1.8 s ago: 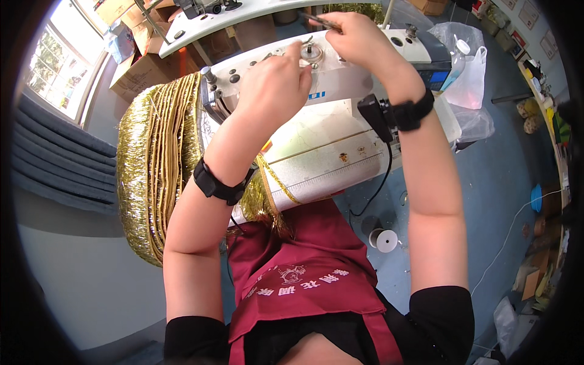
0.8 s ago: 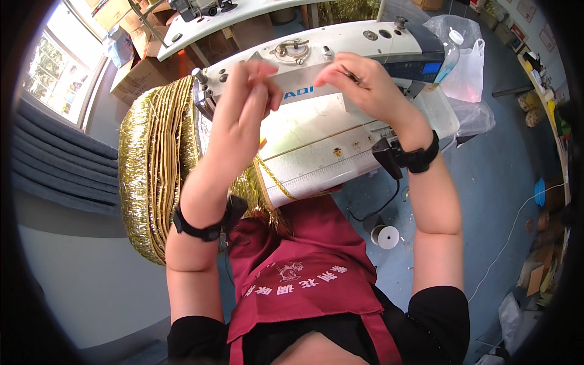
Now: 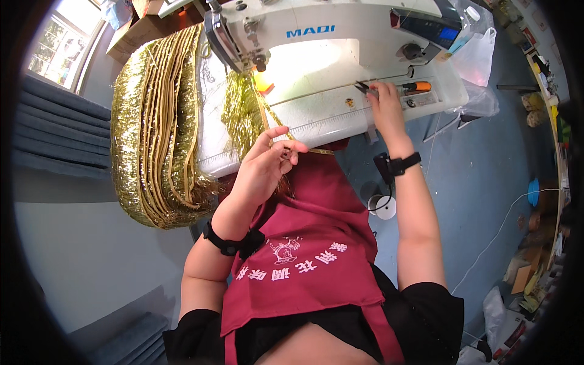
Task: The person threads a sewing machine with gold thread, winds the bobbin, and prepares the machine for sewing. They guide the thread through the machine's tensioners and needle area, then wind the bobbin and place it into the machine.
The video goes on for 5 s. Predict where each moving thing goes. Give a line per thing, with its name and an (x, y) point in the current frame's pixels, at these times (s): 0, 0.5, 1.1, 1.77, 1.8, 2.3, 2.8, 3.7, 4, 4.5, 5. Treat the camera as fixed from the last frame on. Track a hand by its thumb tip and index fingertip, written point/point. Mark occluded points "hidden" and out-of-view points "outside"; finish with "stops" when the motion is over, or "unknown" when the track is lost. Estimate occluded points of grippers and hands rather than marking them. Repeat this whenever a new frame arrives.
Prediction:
small metal bobbin: (287, 153) (305, 159) (309, 164) (299, 165) (298, 166) (287, 168) (279, 165) hidden hidden (292, 210) (263, 205)
thin gold thread: hidden hidden (316, 151) (338, 138) (337, 138) (344, 138) (313, 148) (306, 162) (305, 165) (311, 181) (310, 189)
left hand: (280, 144)/(286, 129) (298, 157)/(299, 130) (314, 176)/(293, 127) (295, 171)/(281, 136) (293, 171)/(281, 138) (281, 171)/(272, 143) (274, 171)/(264, 142) (294, 175)/(290, 149) (304, 186)/(313, 190) (289, 202)/(302, 205) (260, 205)/(257, 178)
right hand: (370, 95)/(374, 87) (330, 144)/(319, 133) (324, 140)/(312, 130) (381, 103)/(381, 98) (385, 104)/(384, 99) (520, 55)/(510, 42) (521, 13)/(512, 6) (303, 166)/(298, 164) (279, 195)/(274, 195) (325, 160)/(323, 157) (358, 169)/(353, 162)

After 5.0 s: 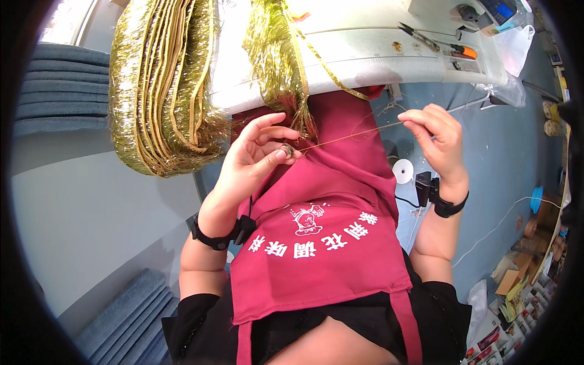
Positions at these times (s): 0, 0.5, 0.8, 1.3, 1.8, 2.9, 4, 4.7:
small metal bobbin: (287, 151) (271, 172) (238, 220) (175, 225) (209, 227) (218, 227) (218, 227) hidden
thin gold thread: (349, 137) (300, 158) (287, 159) (276, 185) (299, 203) (294, 191) (260, 191) (311, 159)
left hand: (283, 150)/(282, 116) (270, 180)/(269, 148) (242, 222)/(220, 210) (171, 230)/(159, 209) (206, 229)/(204, 216) (215, 229)/(215, 219) (216, 228)/(217, 218) (300, 194)/(302, 179)
right hand: (406, 121)/(403, 112) (412, 133)/(416, 88) (285, 209)/(256, 183) (346, 135)/(349, 112) (375, 162)/(386, 147) (404, 204)/(397, 205) (309, 166)/(300, 160) (296, 210)/(285, 202)

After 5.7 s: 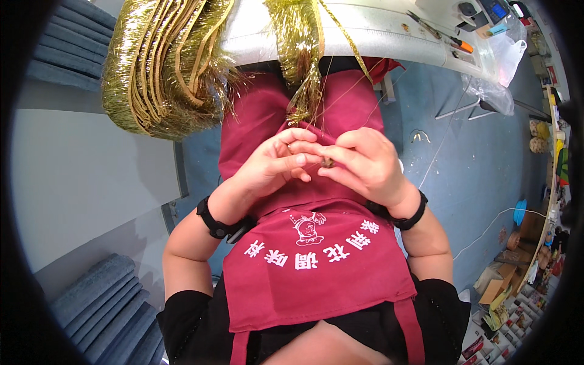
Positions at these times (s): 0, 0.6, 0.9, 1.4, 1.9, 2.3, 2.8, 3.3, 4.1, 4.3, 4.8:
small metal bobbin: (328, 162) (424, 115) (486, 84) (414, 90) (358, 114) (356, 115) (297, 156) (281, 144) (320, 107) (330, 112) (302, 119)
thin gold thread: (336, 105) (317, 125) (343, 122) (257, 121) (265, 105) (322, 144) (276, 159) (250, 86) (275, 141) (297, 128) (292, 133)
left hand: (301, 153)/(310, 136) (176, 169)/(179, 153) (155, 181)/(178, 160) (142, 163)/(182, 117) (256, 200)/(256, 145) (219, 211)/(228, 172) (158, 138)/(225, 103) (177, 136)/(245, 98) (177, 186)/(215, 176) (202, 146)/(206, 132) (296, 129)/(295, 101)
right hand: (328, 172)/(326, 148) (405, 127)/(418, 96) (484, 87)/(481, 73) (407, 99)/(408, 77) (347, 127)/(349, 104) (346, 128)/(348, 106) (302, 167)/(290, 152) (286, 153)/(273, 143) (317, 113)/(316, 104) (326, 121)/(328, 108) (308, 129)/(300, 104)

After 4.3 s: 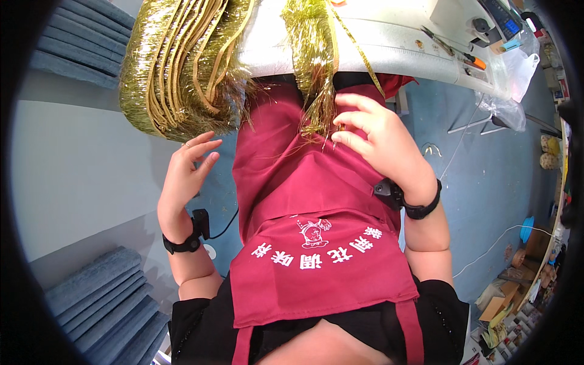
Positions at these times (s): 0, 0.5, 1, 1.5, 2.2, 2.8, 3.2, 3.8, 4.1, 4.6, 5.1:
small metal bobbin: (340, 129) (313, 136) (289, 124) (289, 123) (293, 121) (302, 131) (302, 129) (303, 122) stops
thin gold thread: (308, 142) (303, 147) (298, 151) (292, 156) (294, 153) (319, 141) (318, 141) (316, 141) (315, 141) (302, 132) (301, 132)
left hand: (217, 153)/(221, 139) (307, 145)/(307, 118) (283, 128)/(289, 115) (286, 133)/(288, 115) (289, 129)/(288, 114) (293, 134)/(302, 120) (293, 129)/(295, 119) (298, 129)/(301, 110) (294, 127)/(296, 112) stops
right hand: (336, 137)/(338, 124) (318, 146)/(311, 123) (287, 142)/(285, 89) (305, 137)/(300, 127) (310, 147)/(307, 141) (313, 120)/(306, 116) (311, 130)/(316, 124) (310, 130)/(313, 120) (319, 124)/(319, 117) (311, 140)/(311, 135) (312, 140)/(316, 136)

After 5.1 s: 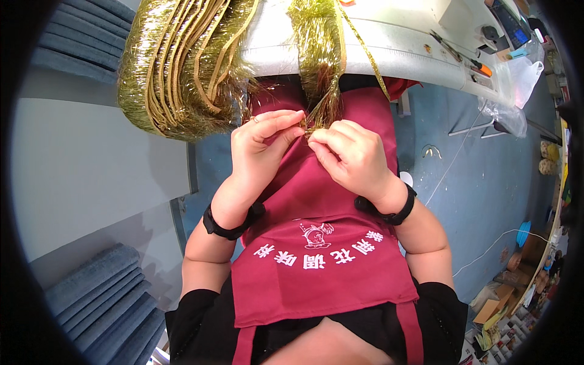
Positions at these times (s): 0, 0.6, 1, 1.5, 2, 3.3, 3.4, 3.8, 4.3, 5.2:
small metal bobbin: (303, 123) (309, 130) (299, 121) (295, 116) (301, 123) (307, 131) (302, 125) (310, 134) (308, 130) (195, 167)
thin gold thread: (305, 133) (304, 133) (304, 134) (299, 132) (304, 135) hidden hidden hidden hidden (262, 143)
left hand: (301, 131)/(301, 114) (303, 138)/(307, 122) (298, 131)/(299, 114) (293, 127)/(294, 108) (297, 131)/(299, 112) (301, 140)/(305, 123) (299, 135)/(301, 117) (303, 141)/(307, 125) (303, 139)/(306, 122) (189, 174)/(188, 152)
right hand: (316, 142)/(320, 137) (320, 138)/(323, 135) (312, 141)/(317, 137) (309, 139)/(314, 137) (312, 138)/(317, 134) (317, 136)/(322, 132) (313, 144)/(318, 140) (317, 147)/(321, 142) (318, 147)/(324, 143) (298, 145)/(297, 111)

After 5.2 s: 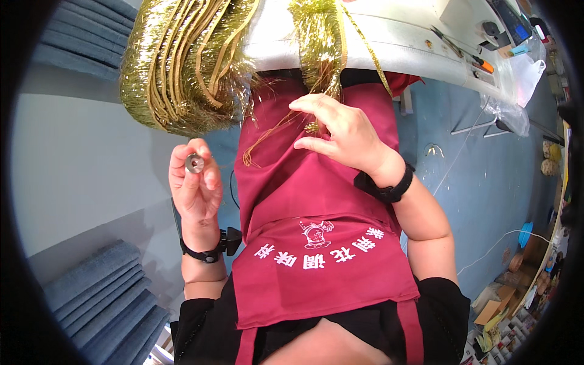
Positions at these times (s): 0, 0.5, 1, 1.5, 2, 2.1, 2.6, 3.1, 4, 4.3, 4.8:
small metal bobbin: (194, 163) (172, 209) (173, 192) (198, 204) (195, 211) (195, 212) (195, 204) (196, 200) (201, 201) stops
thin gold thread: (263, 140) (247, 159) (265, 178) (268, 178) (245, 183) (243, 186) (230, 150) (259, 147) (280, 154) (281, 154) (272, 161)
left hand: (188, 171)/(187, 148) (170, 211)/(170, 199) (169, 196)/(169, 185) (194, 206)/(196, 197) (191, 214)/(192, 206) (190, 215)/(192, 206) (191, 206)/(193, 200) (193, 203)/(194, 195) (197, 202)/(200, 195) stops
right hand: (300, 142)/(298, 107) (368, 65)/(370, 42) (398, 142)/(395, 141) (423, 132)/(420, 115) (274, 156)/(256, 149) (265, 159)/(256, 155) (327, 3)/outside outside (357, 15)/outside (362, 42)/(348, 18) (324, 138)/(329, 129)

